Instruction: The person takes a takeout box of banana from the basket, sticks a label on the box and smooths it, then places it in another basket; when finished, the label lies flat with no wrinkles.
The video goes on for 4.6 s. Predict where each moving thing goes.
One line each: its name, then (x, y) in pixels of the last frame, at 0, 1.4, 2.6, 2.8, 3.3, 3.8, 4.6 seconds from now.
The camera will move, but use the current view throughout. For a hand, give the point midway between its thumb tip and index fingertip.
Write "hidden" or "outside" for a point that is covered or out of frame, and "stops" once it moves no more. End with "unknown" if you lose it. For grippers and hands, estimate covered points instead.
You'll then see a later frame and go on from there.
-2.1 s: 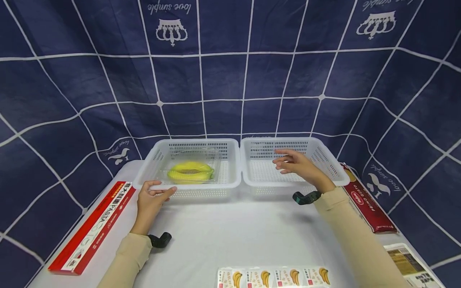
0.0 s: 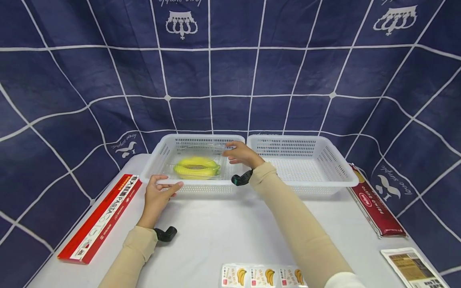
clear plastic takeout box of bananas: (197, 162) (197, 163) (197, 151) (199, 150) (208, 152) (222, 157) (236, 174)
right hand: (220, 150) (210, 153) (218, 141) (222, 141) (235, 142) (252, 147) (268, 166)

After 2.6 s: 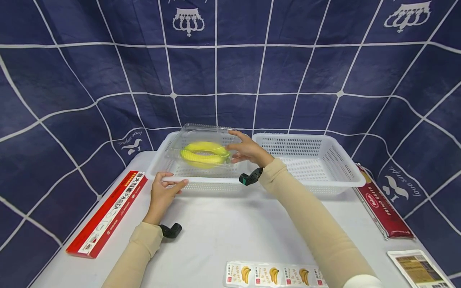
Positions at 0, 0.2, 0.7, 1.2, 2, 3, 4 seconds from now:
clear plastic takeout box of bananas: (202, 149) (204, 148) (214, 150) (228, 155) (242, 173) (263, 202) (271, 218)
right hand: (224, 139) (227, 139) (240, 140) (258, 146) (274, 165) (298, 194) (303, 211)

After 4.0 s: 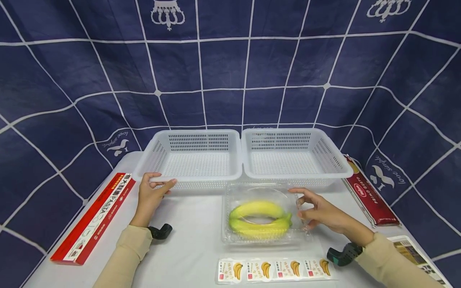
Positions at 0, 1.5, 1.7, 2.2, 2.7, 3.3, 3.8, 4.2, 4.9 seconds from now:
left hand: (161, 178) (163, 181) (169, 190) (190, 227) (205, 260) (211, 277) (212, 284) outside (225, 284)
right hand: (291, 206) (296, 198) (302, 201) (293, 225) (273, 258) (246, 282) (233, 279) (229, 277) (229, 282)

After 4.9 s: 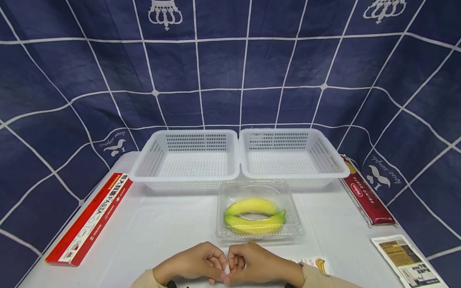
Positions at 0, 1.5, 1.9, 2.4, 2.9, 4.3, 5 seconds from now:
white banana label sticker: (228, 270) (247, 271) (247, 273) (247, 254) (253, 230) (256, 196) (259, 198)
left hand: (223, 283) (208, 262) (203, 229) (206, 205) (213, 199) (224, 201) (224, 202)
right hand: (226, 282) (256, 276) (258, 276) (256, 258) (256, 233) (260, 198) (261, 196)

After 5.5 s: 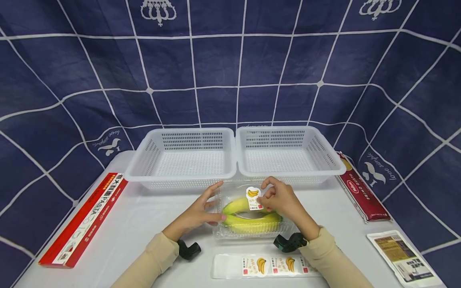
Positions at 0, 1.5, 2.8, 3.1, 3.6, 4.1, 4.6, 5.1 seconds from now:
clear plastic takeout box of bananas: (253, 210) (253, 210) (255, 210) (254, 210) (253, 215) (251, 218) (251, 205) (250, 178)
white banana label sticker: (254, 198) (255, 198) (255, 199) (255, 199) (254, 203) (253, 205) (254, 191) (251, 164)
left hand: (221, 201) (222, 203) (222, 204) (221, 205) (220, 208) (216, 210) (212, 195) (209, 168)
right hand: (258, 199) (256, 197) (348, 164) (340, 167) stops

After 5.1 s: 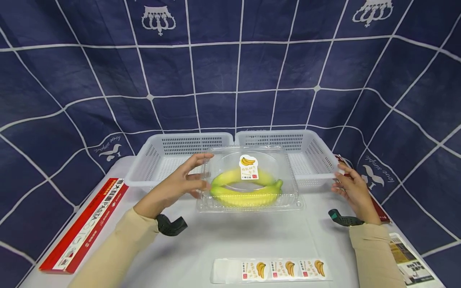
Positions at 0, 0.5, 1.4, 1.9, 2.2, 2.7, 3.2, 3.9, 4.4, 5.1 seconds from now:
clear plastic takeout box of bananas: (248, 181) (249, 160) (265, 147) (271, 149) (275, 154) (277, 159) (278, 159) stops
white banana label sticker: (249, 167) (250, 148) (267, 136) (274, 138) (279, 142) (280, 150) (282, 151) stops
left hand: (208, 171) (213, 151) (237, 136) (247, 137) (252, 140) (256, 147) (258, 147) (261, 149) (262, 151) (264, 156)

